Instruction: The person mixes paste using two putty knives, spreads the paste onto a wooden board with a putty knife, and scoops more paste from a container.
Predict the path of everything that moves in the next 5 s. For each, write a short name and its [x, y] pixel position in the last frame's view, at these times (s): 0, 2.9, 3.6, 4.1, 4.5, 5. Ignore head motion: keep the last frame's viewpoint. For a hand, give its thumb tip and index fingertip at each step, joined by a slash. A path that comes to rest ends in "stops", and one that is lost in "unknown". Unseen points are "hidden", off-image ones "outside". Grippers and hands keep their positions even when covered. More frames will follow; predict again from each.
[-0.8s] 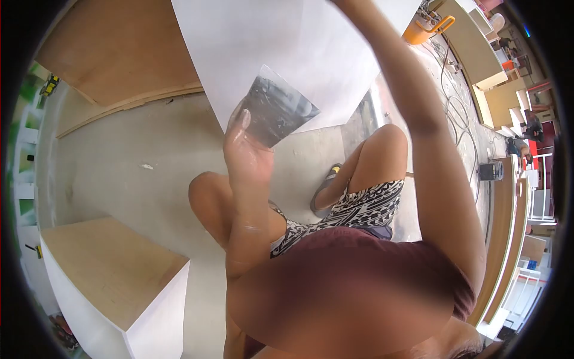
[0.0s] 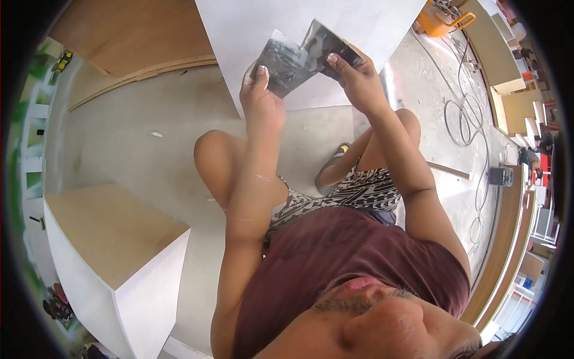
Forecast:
dark metal putty knife blade: [328, 49] hidden hidden hidden hidden [314, 42]
right hand: [329, 56]/[320, 44] outside unknown

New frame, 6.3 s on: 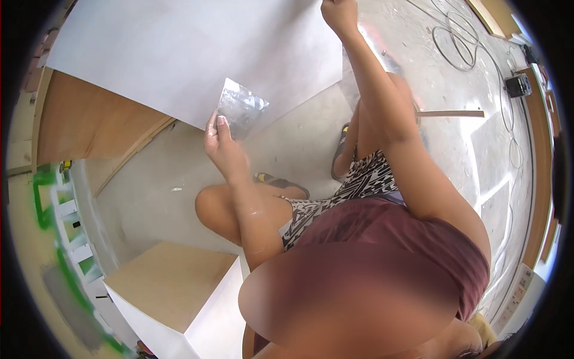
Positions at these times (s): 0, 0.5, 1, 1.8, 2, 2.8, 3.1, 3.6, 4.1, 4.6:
metal putty knife blade: [240, 107] [245, 106] [247, 104] [246, 104] [250, 102] [227, 108] [236, 109] [257, 136] [176, 137] [173, 142]
dark metal putty knife blade: [295, 46] [304, 17] [296, 16] [279, 17] [274, 18] [245, 65] [270, 99] [260, 87] hidden hidden
left hand: [219, 118]/[220, 108] [222, 117]/[224, 107] [223, 115]/[224, 105] [222, 115]/[224, 104] [225, 112]/[226, 100] [211, 117]/[208, 107] [220, 117]/[218, 109] [242, 141]/[241, 133] [162, 155]/[162, 143] [160, 163]/[159, 151]
right hand: outside [320, 22]/[306, 11] [311, 26]/[297, 14] outside [285, 27]/[277, 12] [245, 69]/[240, 52] [262, 101]/[253, 92] [257, 81]/[256, 80] [124, 20]/[111, 23] [114, 11]/[99, 11]

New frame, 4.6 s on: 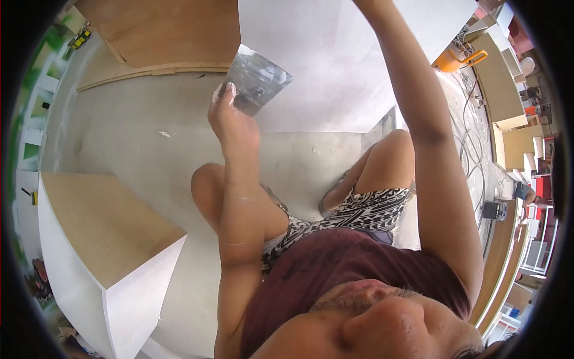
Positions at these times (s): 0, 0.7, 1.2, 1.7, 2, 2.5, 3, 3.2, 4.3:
metal putty knife blade: [257, 79] [254, 81] hidden hidden hidden [268, 77] [322, 79] [341, 66] [315, 108]
dark metal putty knife blade: hidden [349, 4] hidden hidden hidden [325, 65] [347, 98] [361, 91] [337, 111]

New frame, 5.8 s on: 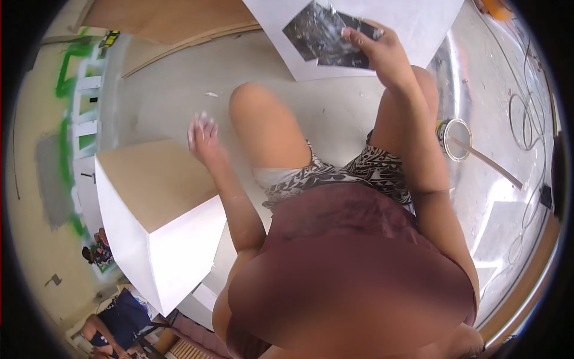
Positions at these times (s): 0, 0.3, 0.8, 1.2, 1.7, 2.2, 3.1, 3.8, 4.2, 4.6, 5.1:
metal putty knife blade: [317, 34] [323, 72] [308, 40] [324, 44] [334, 53] [332, 53] [316, 50] [320, 54] [326, 51] [317, 58] [314, 60]
dark metal putty knife blade: [350, 49] [361, 93] [362, 45] [362, 46] [390, 29] [369, 30] [354, 50] [348, 38] [360, 24] [344, 49] [346, 66]
left hand: [195, 124]/[194, 117] [316, 69]/[304, 56] [310, 42]/[306, 25] [331, 44]/[328, 29] [320, 43]/[326, 35] [315, 40]/[323, 38] [302, 37]/[308, 36] [311, 41]/[316, 39] [308, 36]/[316, 33] [309, 46]/[314, 41] [310, 49]/[313, 47]
right hand: [343, 32]/[341, 30] [357, 72]/[351, 68] [359, 31]/[358, 32] [356, 32]/[358, 30] [400, 16]/[393, 16] [364, 37]/[362, 24] [349, 46]/[342, 31] [344, 52]/[336, 37] [359, 37]/[354, 35] [335, 60]/[330, 51] [335, 67]/[328, 52]

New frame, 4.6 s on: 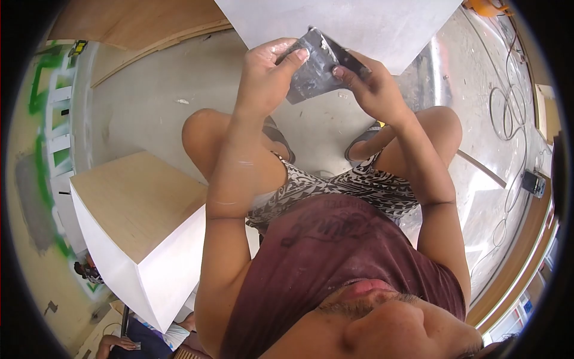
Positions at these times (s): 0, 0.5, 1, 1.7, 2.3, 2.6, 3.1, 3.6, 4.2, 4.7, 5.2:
metal putty knife blade: [311, 66] [308, 68] [329, 68] [314, 65] [300, 49] [330, 90] [321, 100] [325, 84] [313, 65] [313, 93] [311, 70]
dark metal putty knife blade: [344, 57] [345, 77] [354, 52] [353, 63] [377, 59] [363, 61] [377, 61] [366, 74] [384, 68] [371, 88] [421, 115]
left hand: [304, 53]/[308, 46] [305, 57]/[306, 53] [312, 50]/[318, 44] [306, 50]/[310, 47] [274, 36]/[285, 28] [324, 67]/[319, 59] [339, 85]/[343, 103] [321, 66]/[329, 77] [306, 49]/[292, 54] [316, 78]/[302, 77] [306, 65]/[299, 57]
right hand: [334, 70]/[327, 58] [334, 78]/[324, 59] [370, 43]/[343, 37] [342, 73]/[341, 77] [373, 50]/[377, 52] [357, 54]/[370, 58] [372, 49]/[381, 57] [366, 65]/[375, 66] [390, 50]/[389, 48] [372, 82]/[372, 64] [512, 124]/[511, 116]

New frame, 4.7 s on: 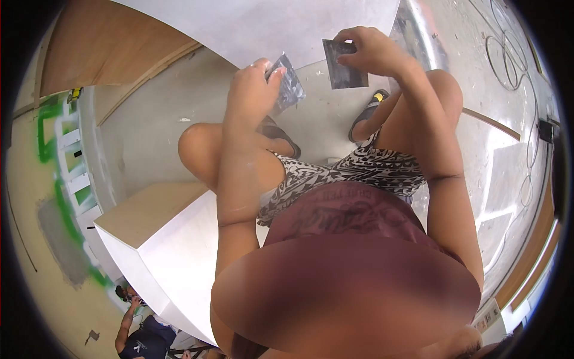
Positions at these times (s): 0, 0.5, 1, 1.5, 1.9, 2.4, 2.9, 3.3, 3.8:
metal putty knife blade: [284, 85] [276, 64] [277, 76] [288, 76] [298, 84] [359, 38] [487, 114] [510, 120] [513, 118]
dark metal putty knife blade: [344, 64] [414, 80] [447, 93] [453, 97] [457, 101] [463, 106] [513, 115] [525, 147] [526, 129]
left hand: [282, 70]/[270, 73] [268, 60]/[261, 55] [268, 66]/[260, 64] [280, 65]/[271, 61] [290, 72]/[279, 73] [353, 33]/[343, 24] [483, 101]/[481, 91] [510, 111]/[509, 103] [512, 108]/[512, 97]
right hand: [343, 57]/[339, 39] [511, 66]/[508, 59] [456, 105]/[454, 99] [436, 102]/[433, 101] [428, 96]/[425, 95] [468, 112]/[468, 103] [514, 132]/[517, 122] [521, 155]/[529, 147] [521, 146]/[527, 135]

